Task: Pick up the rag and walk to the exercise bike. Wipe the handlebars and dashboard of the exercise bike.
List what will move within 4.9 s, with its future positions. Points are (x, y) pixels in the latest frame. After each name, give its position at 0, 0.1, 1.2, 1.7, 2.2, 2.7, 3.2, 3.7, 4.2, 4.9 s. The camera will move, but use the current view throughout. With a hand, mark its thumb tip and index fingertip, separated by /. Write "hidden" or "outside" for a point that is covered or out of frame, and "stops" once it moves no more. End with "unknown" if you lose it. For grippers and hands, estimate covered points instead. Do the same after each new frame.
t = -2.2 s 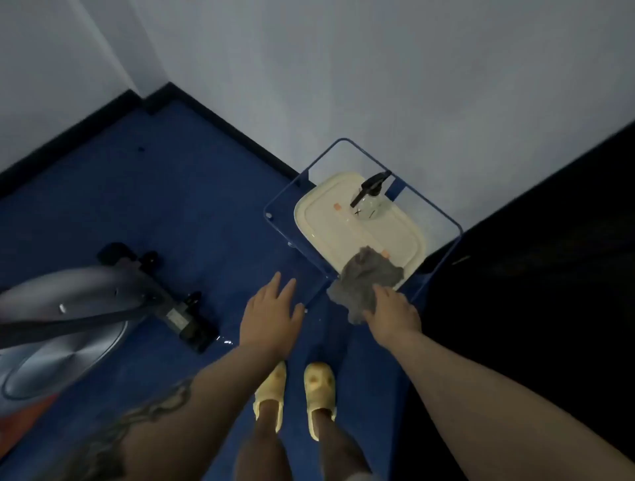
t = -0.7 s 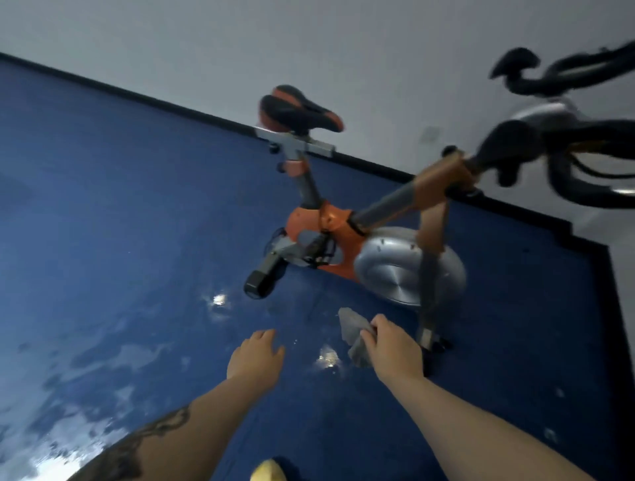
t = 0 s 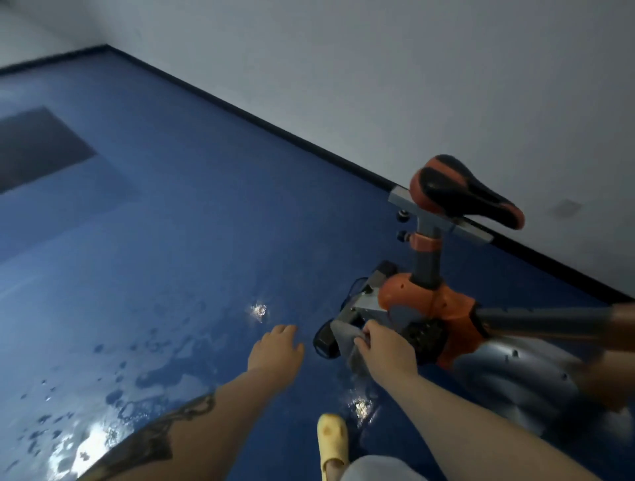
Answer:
grey rag: (349, 343) (336, 311) (336, 150) (395, 121) (455, 128) (510, 145) (610, 148) outside outside outside
left hand: (300, 339)/(297, 322) (291, 301)/(288, 288) (322, 142)/(326, 142) (388, 113)/(395, 114) (456, 116)/(467, 120) (523, 134)/(537, 142) (634, 144)/outside outside outside outside
right hand: (356, 335)/(364, 339) (345, 302)/(352, 308) (344, 146)/(346, 152) (406, 118)/(403, 123) (467, 126)/(462, 131) (528, 143)/(520, 149) (629, 145)/(618, 149) outside outside outside

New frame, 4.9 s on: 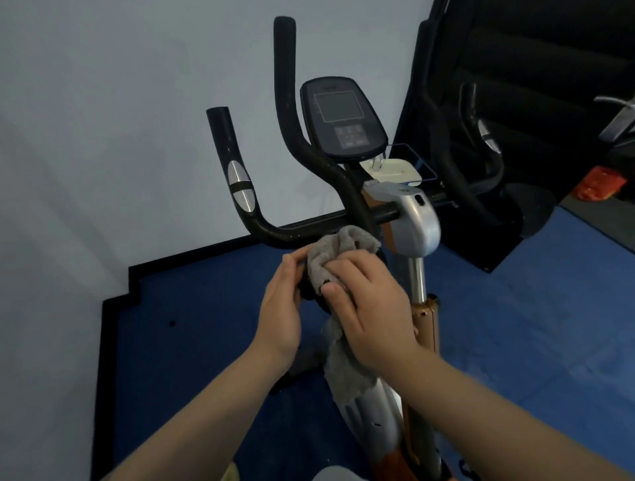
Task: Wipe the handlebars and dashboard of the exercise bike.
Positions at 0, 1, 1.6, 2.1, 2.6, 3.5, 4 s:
grey rag: (337, 258) (317, 266) (356, 278) (357, 286) (367, 268) (308, 267) (344, 265)
left hand: (290, 258)/(323, 249) (287, 254)/(325, 250) (318, 228)/(334, 240) (302, 238)/(325, 239) (305, 242)/(329, 242) (280, 258)/(318, 256) (322, 228)/(339, 235)
right hand: (328, 274)/(322, 271) (321, 254)/(329, 263) (323, 209)/(342, 218) (367, 247)/(368, 244) (367, 231)/(381, 242) (302, 229)/(306, 241) (346, 230)/(349, 234)

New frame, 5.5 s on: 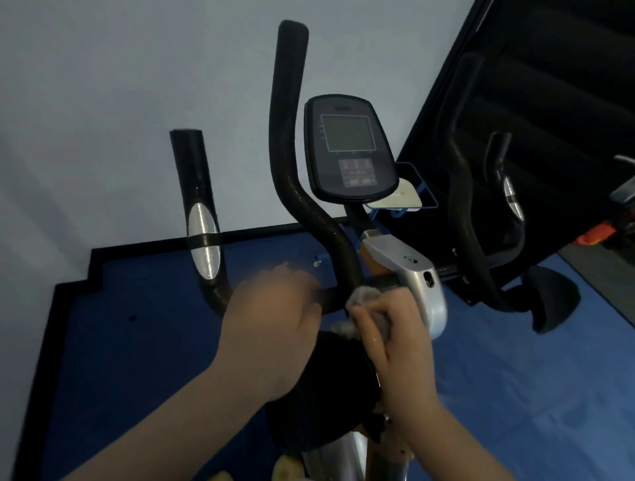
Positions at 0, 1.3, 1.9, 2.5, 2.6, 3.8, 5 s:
grey rag: (364, 307) (285, 205) (298, 191) (292, 173) (273, 138) (292, 189) (282, 178)
left hand: (318, 298)/(321, 286) (232, 126)/(239, 140) (227, 129)/(238, 145) stops
right hand: (353, 309)/(360, 316) (268, 155)/(285, 161) (282, 212)/(300, 193) (286, 163)/(298, 161) (261, 133)/(271, 131) (280, 174)/(290, 171) (269, 148)/(281, 150)

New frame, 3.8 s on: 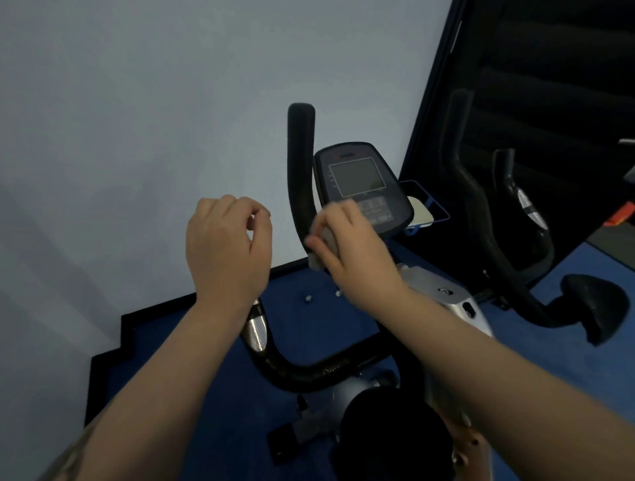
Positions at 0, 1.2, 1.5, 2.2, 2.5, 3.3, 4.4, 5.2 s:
grey rag: (321, 248) (311, 240) (323, 195) (308, 186) (305, 175) (280, 152) (399, 309) (414, 316)
left hand: (256, 207)/(265, 218) (255, 207)/(265, 220) (254, 209)/(264, 222) (252, 209)/(264, 223) (254, 211)/(263, 223) (252, 210)/(261, 225) (256, 206)/(272, 205) (375, 324)/(365, 279)
right hand: (309, 236)/(317, 231) (296, 216)/(306, 214) (313, 178)/(316, 178) (309, 161)/(314, 146) (311, 127)/(310, 131) (284, 153)/(280, 153) (379, 309)/(375, 307) (423, 328)/(395, 305)

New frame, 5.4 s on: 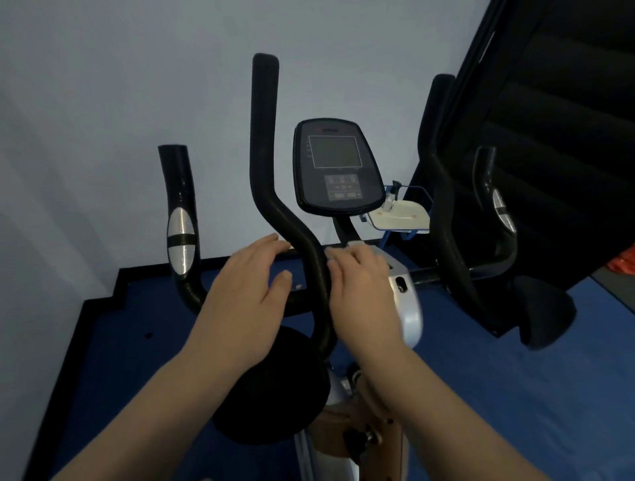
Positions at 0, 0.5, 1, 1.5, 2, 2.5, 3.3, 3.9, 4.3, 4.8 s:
grey rag: (330, 252) (351, 346) (267, 300) (220, 310) (195, 305) (174, 204) (143, 141) (174, 235) (245, 306) (228, 321)
left hand: (288, 268)/(294, 233) (277, 262)/(286, 237) (158, 254)/(165, 235) (162, 244)/(165, 223) (155, 203)/(157, 169) (135, 158)/(163, 139) (133, 161)/(157, 146) (142, 179)/(165, 150) (192, 218)/(227, 214) (201, 227)/(227, 223)
right hand: (338, 260)/(328, 256) (348, 276)/(331, 284) (277, 321)/(244, 287) (191, 306)/(212, 298) (177, 292)/(192, 278) (175, 188)/(193, 198) (144, 144)/(130, 130) (163, 236)/(194, 202) (249, 310)/(240, 285) (219, 330)/(229, 313)

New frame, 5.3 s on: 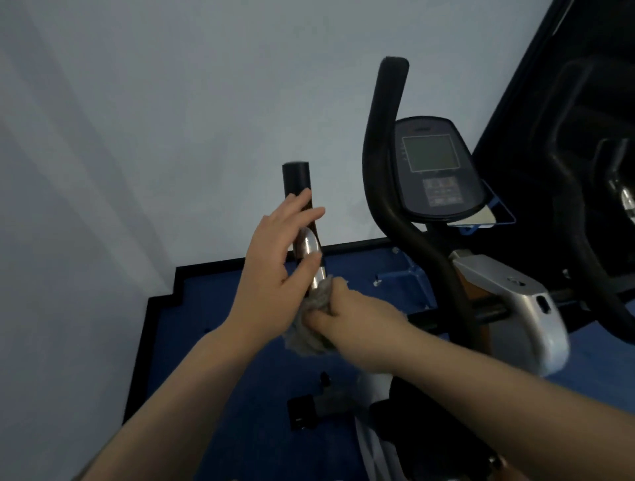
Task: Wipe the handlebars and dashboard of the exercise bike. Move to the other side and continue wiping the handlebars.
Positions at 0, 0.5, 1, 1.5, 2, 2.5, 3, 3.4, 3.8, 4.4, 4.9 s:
grey rag: (310, 321) (296, 276) (303, 208) (371, 301) outside outside hidden hidden hidden hidden outside
left hand: (315, 248)/(322, 207) (282, 201)/(290, 161) (264, 186)/(287, 157) (317, 296)/(329, 243) outside/(269, 417) outside outside unknown
right hand: (307, 318)/(317, 309) (312, 242)/(304, 263) (292, 210)/(315, 184) (321, 319)/(344, 289) outside/(307, 441) outside unknown

